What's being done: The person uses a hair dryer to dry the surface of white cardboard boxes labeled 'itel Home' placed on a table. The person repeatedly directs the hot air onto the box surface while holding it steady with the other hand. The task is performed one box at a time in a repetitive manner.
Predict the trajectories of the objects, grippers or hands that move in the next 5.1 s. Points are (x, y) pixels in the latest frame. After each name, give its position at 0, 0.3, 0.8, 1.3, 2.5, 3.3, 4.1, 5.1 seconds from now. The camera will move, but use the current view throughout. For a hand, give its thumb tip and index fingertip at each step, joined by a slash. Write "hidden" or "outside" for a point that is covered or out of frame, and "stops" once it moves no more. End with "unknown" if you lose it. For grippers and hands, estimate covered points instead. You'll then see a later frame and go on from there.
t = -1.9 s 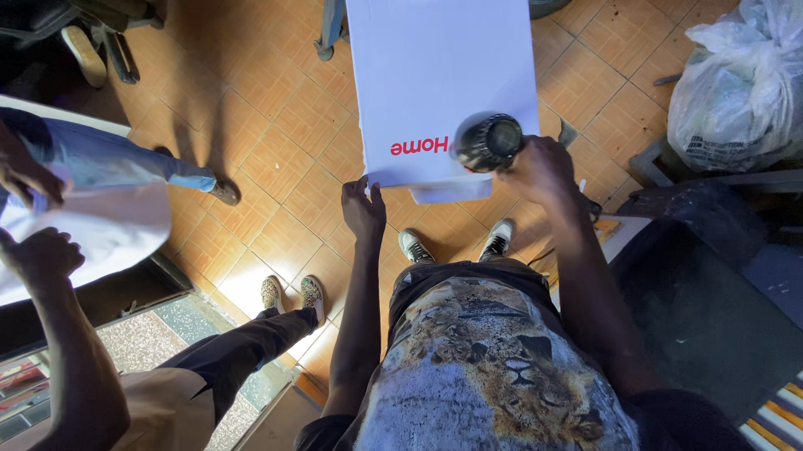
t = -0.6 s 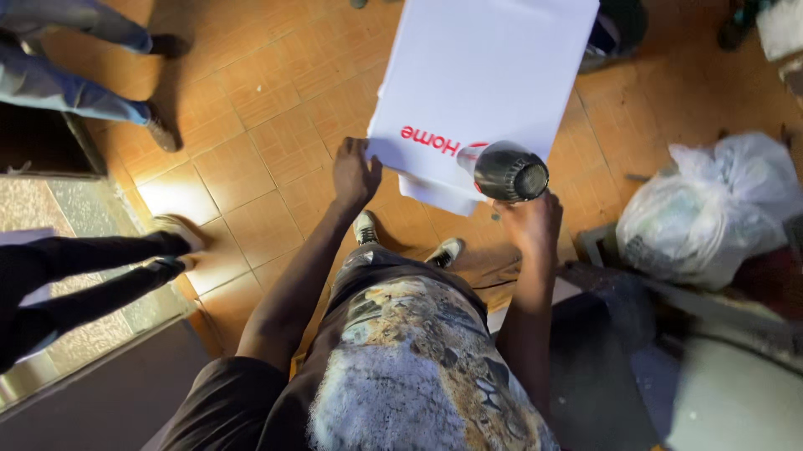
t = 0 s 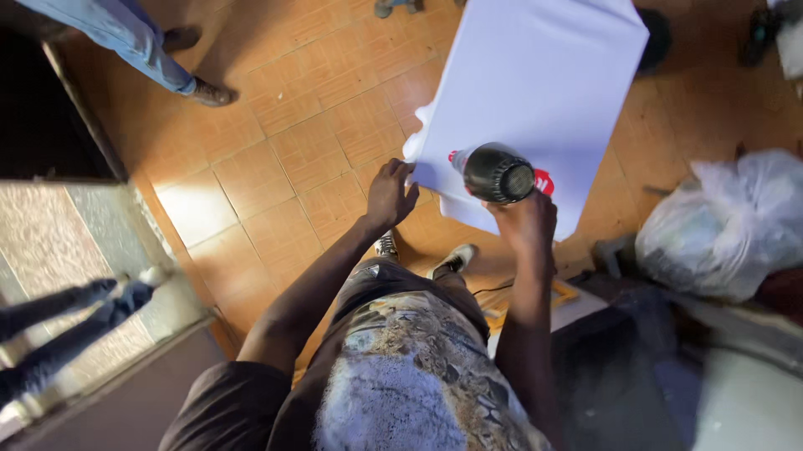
black hair dryer: (497, 174) (588, 174) (583, 192) (483, 159) (479, 152) (568, 191) (559, 195) (616, 200)
white 'itel Home' shirt on board: (533, 106) (532, 102) (534, 103) (536, 98) (539, 104) (506, 103) outside outside
white 'itel Home' shirt on board: hidden hidden hidden hidden hidden hidden outside (655, 122)
left hand: (416, 188)/(414, 169) (425, 184)/(418, 156) (445, 189)/(428, 160) (437, 191)/(428, 161) (438, 191)/(444, 184) (450, 193)/(454, 179) (522, 189)/(525, 182) (521, 241)/(519, 216)
right hand: (491, 204)/(507, 200) (576, 204)/(594, 203) (578, 223)/(596, 224) (489, 189)/(499, 186) (490, 179)/(497, 179) (563, 222)/(579, 222) (527, 215)/(540, 203) (590, 223)/(607, 224)

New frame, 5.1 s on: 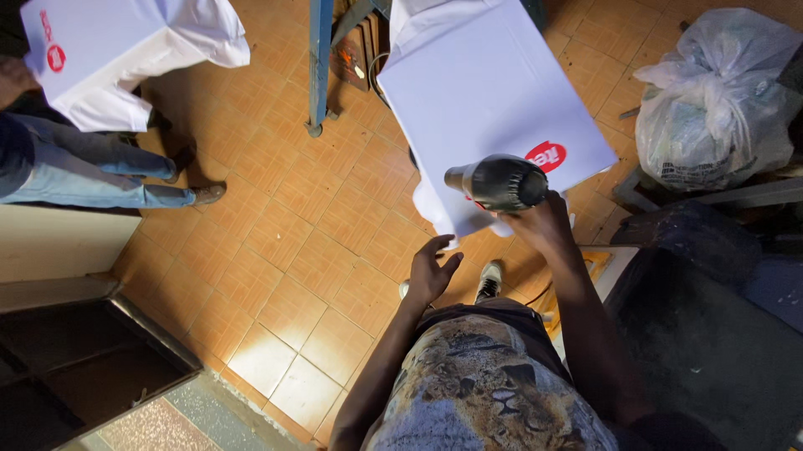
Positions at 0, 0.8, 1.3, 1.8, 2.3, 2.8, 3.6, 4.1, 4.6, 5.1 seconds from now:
black hair dryer: (504, 183) (401, 210) (408, 205) (419, 204) (433, 201) (452, 193) (498, 179) (454, 193) (491, 202) (431, 201)
white 'itel Home' shirt on board: (492, 110) (416, 141) (419, 143) (419, 146) (421, 146) (420, 149) (419, 150) (430, 144) (423, 149) (418, 153)
left hand: (462, 257)/(452, 238) (386, 265)/(370, 247) (380, 262)/(374, 246) (377, 260)/(373, 246) (374, 261)/(374, 245) (376, 262)/(373, 246) (375, 261)/(370, 248) (381, 261)/(378, 248) (377, 261)/(374, 249) (374, 260)/(367, 248)
right hand: (496, 213)/(514, 204) (417, 230)/(430, 225) (425, 225)/(436, 218) (435, 226)/(446, 216) (448, 217)/(460, 212) (465, 214)/(481, 207) (514, 202)/(526, 194) (469, 212)/(476, 206) (501, 227)/(515, 221) (447, 217)/(455, 212)

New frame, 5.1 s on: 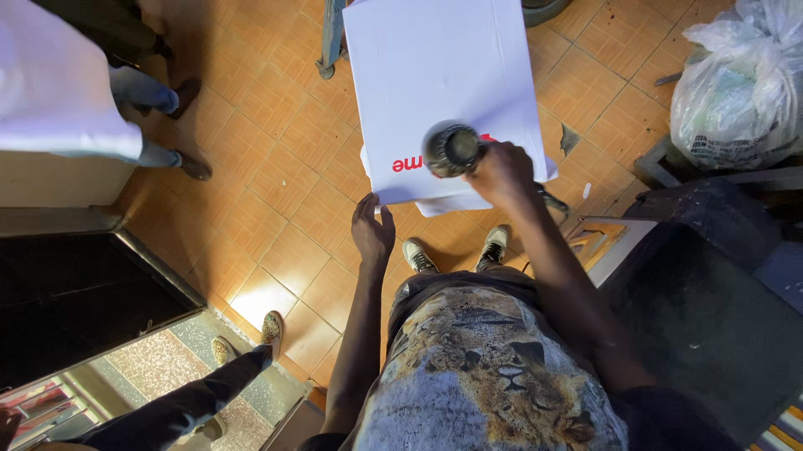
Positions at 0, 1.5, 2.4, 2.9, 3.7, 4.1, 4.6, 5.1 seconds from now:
black hair dryer: (452, 149) (531, 144) (451, 165) (514, 144) (486, 138) (477, 160) (519, 149) (439, 160)
white 'itel Home' shirt on board: (443, 95) (435, 97) (415, 102) (426, 98) (437, 99) (433, 99) (442, 98) (442, 95)
left hand: (384, 210)/(378, 196) (441, 188)/(406, 160) (409, 212)/(384, 194) (482, 221)/(465, 183) (387, 208)/(372, 190) (383, 210)/(373, 189) (395, 200)/(363, 182) (417, 203)/(385, 181)
right hand: (467, 168)/(476, 164) (534, 177)/(556, 175) (467, 186)/(481, 177) (521, 175)/(545, 166) (494, 166)/(508, 163) (487, 188)/(502, 182) (524, 176)/(542, 176) (451, 183)/(463, 177)

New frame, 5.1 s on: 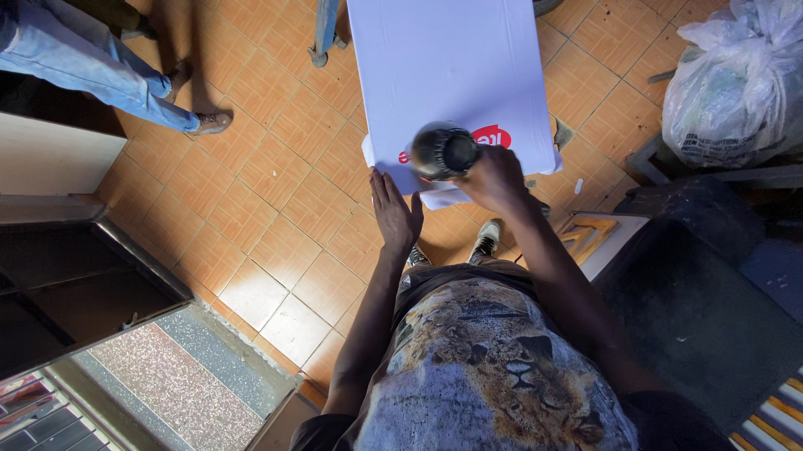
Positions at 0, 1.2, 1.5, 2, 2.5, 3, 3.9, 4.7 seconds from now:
black hair dryer: (443, 152) (464, 135) (416, 156) (538, 118) (522, 153) (419, 172) (516, 149) (479, 158)
white 'itel Home' shirt on board: (449, 85) (453, 85) (453, 85) (450, 83) (448, 91) (433, 89) (479, 57) outside
left hand: (418, 195)/(386, 172) (480, 211)/(479, 194) (458, 211)/(458, 206) (410, 195)/(388, 177) (410, 194)/(384, 177) (380, 204)/(364, 188) (439, 187)/(408, 158) (444, 183)/(449, 179)
right hand: (455, 176)/(467, 170) (476, 158)/(486, 153) (434, 173)/(444, 165) (541, 151)/(560, 148) (523, 185)/(545, 180) (437, 192)/(443, 184) (528, 176)/(543, 168) (473, 187)/(482, 171)

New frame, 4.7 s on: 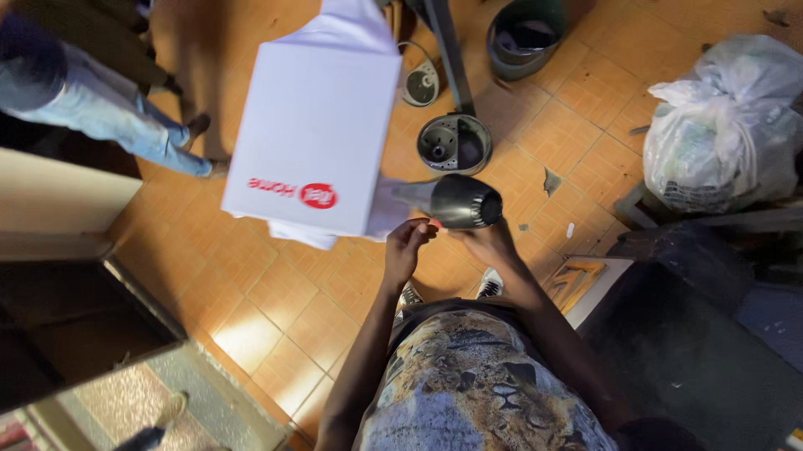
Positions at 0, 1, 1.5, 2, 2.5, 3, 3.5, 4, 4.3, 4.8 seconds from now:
black hair dryer: (455, 202) (506, 217) (481, 192) (463, 187) (466, 178) (476, 177) (474, 180) (490, 184) (496, 183) (522, 176)
white 'itel Home' shirt on board: hidden (579, 95) (477, 124) (470, 126) (464, 128) (461, 130) (452, 133) (442, 136) stops
left hand: (425, 225)/(430, 221) (461, 228)/(461, 225) (435, 255)/(431, 232) (427, 254)/(422, 233) (421, 244)/(415, 234) (414, 241)/(409, 237) (421, 249)/(398, 233) (404, 247)/(387, 235) stops
right hand: (450, 229)/(458, 214) (489, 240)/(497, 228) (481, 219)/(501, 210) (470, 210)/(486, 201) (478, 202)/(490, 196) (487, 199)/(500, 192) (488, 201)/(500, 197) (499, 204)/(513, 199) (504, 206)/(522, 197) (530, 204)/(551, 198)

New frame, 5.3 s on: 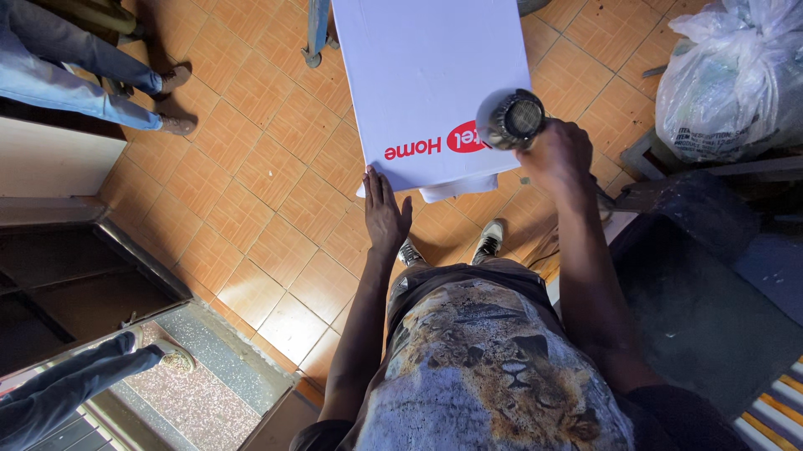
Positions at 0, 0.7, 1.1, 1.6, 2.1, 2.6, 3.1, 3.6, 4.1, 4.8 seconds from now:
black hair dryer: (511, 119) (413, 151) (503, 127) (477, 149) (511, 116) (418, 147) (420, 147) (480, 128) (479, 126) (496, 141)
left hand: (411, 198)/(383, 174) (406, 202)/(374, 180) (413, 186)/(379, 166) (407, 185)/(375, 167) (406, 185)/(373, 167) (414, 185)/(363, 170) (403, 186)/(350, 177) (400, 177)/(355, 161) (461, 200)/(447, 172) (384, 189)/(361, 173)
right hand: (521, 149)/(536, 144) (432, 170)/(442, 163) (512, 157)/(530, 151) (488, 173)/(506, 163) (512, 147)/(536, 141) (438, 168)/(446, 158) (433, 169)/(447, 159) (485, 158)/(506, 151) (481, 151)/(503, 145) (501, 168)/(523, 163)

